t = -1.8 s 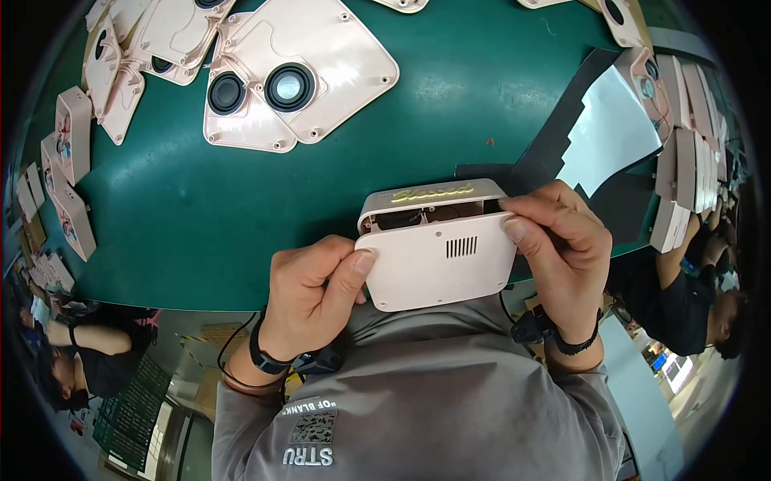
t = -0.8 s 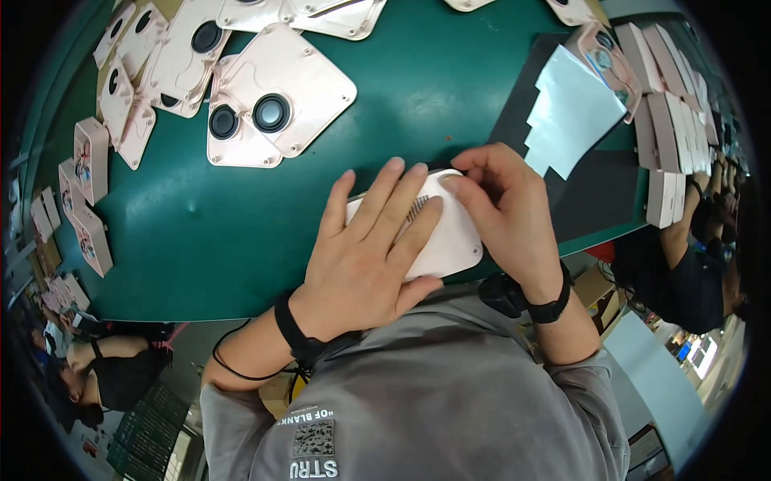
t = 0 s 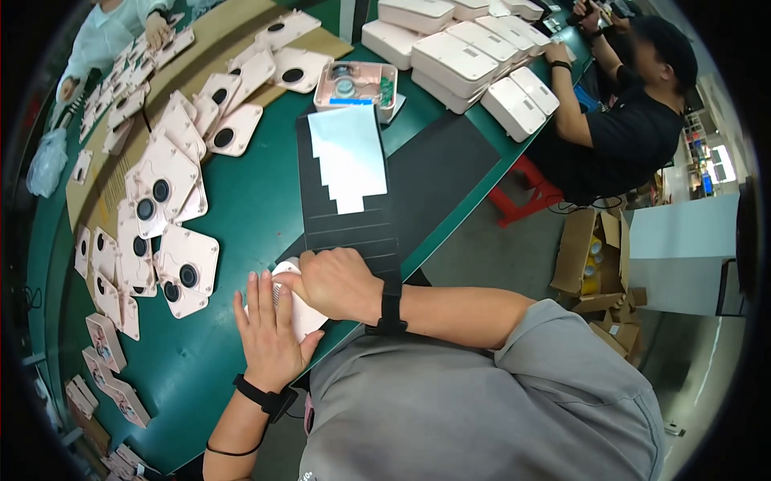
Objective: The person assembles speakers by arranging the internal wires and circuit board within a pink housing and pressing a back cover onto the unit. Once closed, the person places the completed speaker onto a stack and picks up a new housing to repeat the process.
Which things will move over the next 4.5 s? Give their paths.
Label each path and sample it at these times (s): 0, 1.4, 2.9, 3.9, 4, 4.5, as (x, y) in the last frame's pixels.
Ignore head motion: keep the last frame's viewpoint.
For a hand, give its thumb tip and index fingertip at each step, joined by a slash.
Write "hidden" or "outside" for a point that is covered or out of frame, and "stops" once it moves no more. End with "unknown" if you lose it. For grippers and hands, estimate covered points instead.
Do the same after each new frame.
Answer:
pink speaker housing: (106, 342) (106, 342) (106, 342) (298, 295) (302, 293) (309, 291)
pink back cover: (190, 262) (190, 262) (257, 220) (282, 238) stops
pink speaker housing: (129, 404) (127, 401) (198, 407) (204, 400) stops
left hand: (322, 332)/(285, 283) (126, 370)/(109, 383) (238, 346)/(205, 349) (309, 349)/(279, 333) (306, 328)/(239, 312) (292, 315)/(243, 295)
right hand: (280, 278)/(312, 273) (554, 78)/(548, 80) (297, 245)/(270, 216) (299, 309)/(283, 299) (298, 317)/(283, 310) (308, 313)/(292, 308)

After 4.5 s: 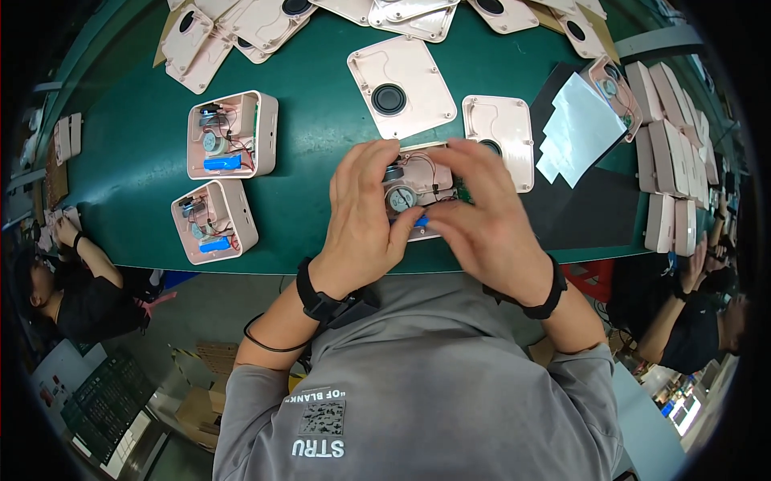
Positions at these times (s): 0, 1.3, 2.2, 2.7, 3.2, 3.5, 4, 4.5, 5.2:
pink back cover: (499, 141) (499, 141) (499, 141) (499, 141) (493, 140) (492, 138) (588, 206) (437, 229) (421, 207)
left hand: (407, 207)/(393, 147) (416, 203)/(437, 186) (413, 206)/(434, 189) (409, 204)/(434, 188) (406, 201)/(411, 145) (406, 208)/(414, 159) (408, 209)/(372, 136) (378, 245)/(370, 241) (368, 197)/(361, 211)
right hand: (441, 224)/(436, 207) (455, 222)/(462, 206) (456, 181)/(453, 161) (492, 170)/(492, 142) (476, 156)/(479, 134) (474, 142)/(476, 133) (607, 166)/(588, 159) (513, 204)/(490, 204) (471, 189)/(473, 164)

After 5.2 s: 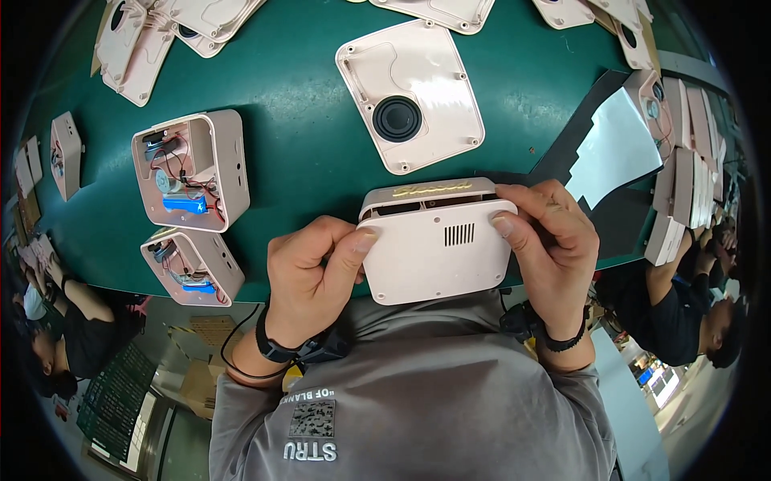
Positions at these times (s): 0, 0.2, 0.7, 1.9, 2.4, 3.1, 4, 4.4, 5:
pink speaker housing: (429, 202) (431, 200) (433, 198) (414, 223) (708, 241) (699, 182) hidden hidden hidden
pink back cover: (436, 253) (439, 250) (437, 246) (428, 233) (714, 244) (705, 183) hidden hidden hidden
pink speaker housing: (193, 266) (193, 266) (193, 266) (193, 266) (193, 266) (184, 262) (281, 254) (358, 225) (427, 229)
pink back cover: (410, 96) (410, 96) (410, 96) (410, 96) (410, 96) (410, 96) (383, 186) (571, 190) (578, 177)
left hand: (370, 235)/(362, 245) (373, 232)/(366, 242) (369, 221)/(354, 234) (419, 283)/(436, 212) (355, 261)/(331, 218) (238, 252)/(201, 262) (318, 306)/(306, 305) (416, 275)/(418, 260) (439, 243)/(410, 170)
right hand: (493, 224)/(499, 191) (495, 220)/(500, 189) (489, 212)/(496, 173) (450, 245)/(465, 230) (714, 268)/(700, 251) (713, 198)/(713, 192) (344, 195)/(365, 191) (576, 163)/(582, 160) (443, 235)/(457, 216)

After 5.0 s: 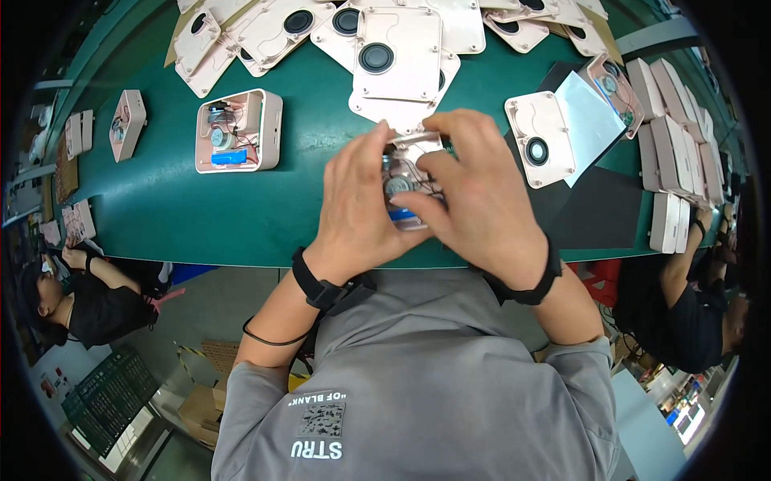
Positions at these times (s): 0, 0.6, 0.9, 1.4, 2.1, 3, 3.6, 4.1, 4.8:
pink speaker housing: (410, 180) (424, 191) (423, 192) (422, 195) (436, 192) (433, 191) (430, 190) (437, 191) (428, 192)
pink back cover: (540, 138) (540, 138) (540, 138) (540, 138) (540, 138) (540, 138) (540, 138) (540, 138) (558, 221)
left hand: (430, 217)/(390, 124) (418, 205)/(400, 142) (416, 205)/(410, 152) (416, 204)/(416, 157) (418, 203)/(437, 188) (418, 201)/(440, 185) (413, 202)/(436, 186) (414, 202)/(437, 187) (418, 219)/(397, 148)
right hand: (424, 188)/(432, 168) (446, 232)/(449, 217) (450, 218)/(451, 201) (449, 196)/(446, 180) (486, 234)/(482, 210) (464, 215)/(457, 199) (467, 219)/(457, 199) (494, 210)/(494, 170) (598, 199)/(587, 201)

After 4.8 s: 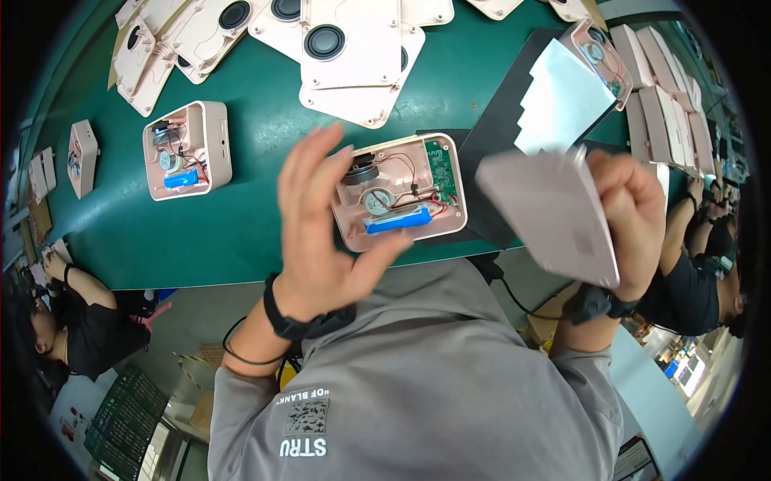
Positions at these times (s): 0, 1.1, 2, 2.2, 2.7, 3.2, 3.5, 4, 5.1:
pink speaker housing: (398, 192) (372, 145) (393, 195) (383, 197) (585, 204) (684, 214) (672, 194) (672, 194) hidden
pink back cover: (549, 216) (382, 182) (393, 198) (382, 197) (591, 201) (689, 214) (677, 195) (677, 195) hidden
pink speaker housing: (187, 149) (187, 149) (187, 149) (187, 149) (187, 149) (187, 149) (179, 153) (313, 192) (406, 191)
pink back cover: (349, 40) (349, 40) (349, 40) (349, 40) (349, 40) (349, 40) (349, 40) (351, 29) (498, 107)
left hand: (391, 220)/(356, 149) (336, 198)/(338, 219) (413, 261)/(416, 182) (404, 256)/(407, 180) (427, 255)/(417, 168) (231, 186)/(166, 173) (232, 159)/(135, 162) (347, 252)/(235, 175) (427, 223)/(379, 122)
right hand: (594, 191)/(582, 193) (449, 158)/(443, 141) (425, 174)/(444, 172) (407, 173)/(436, 178) (600, 204)/(582, 201) (679, 207)/(667, 206) (669, 189)/(667, 192) (360, 78)/(351, 5) (413, 174)/(398, 155)

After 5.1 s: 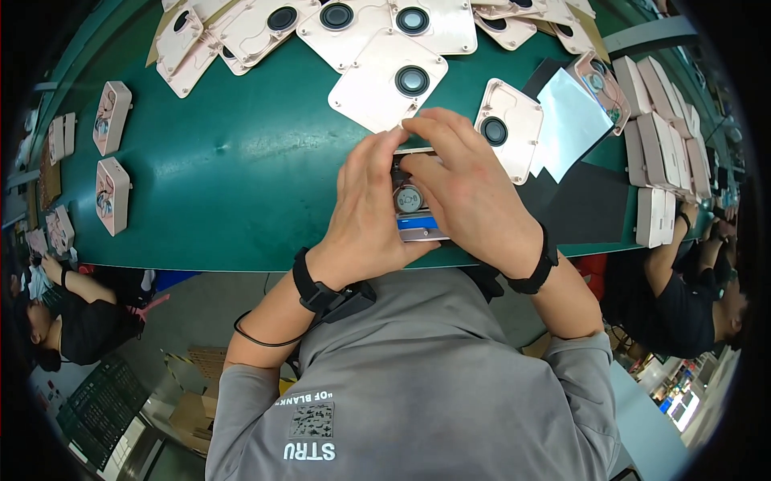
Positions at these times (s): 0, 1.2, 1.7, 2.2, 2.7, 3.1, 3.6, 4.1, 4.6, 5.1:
left hand: (435, 232)/(401, 129) (412, 213)/(404, 131) (411, 205)/(412, 145) (412, 203)/(437, 174) (413, 203)/(440, 187) unknown
right hand: (426, 182)/(414, 162) (438, 237)/(428, 223) (456, 212)/(447, 190) (449, 204)/(447, 180) (498, 243)/(487, 222) (502, 235)/(494, 220) (465, 201)/(462, 195) (459, 217)/(451, 199) (453, 187)/(461, 181) (449, 184)/(458, 182)

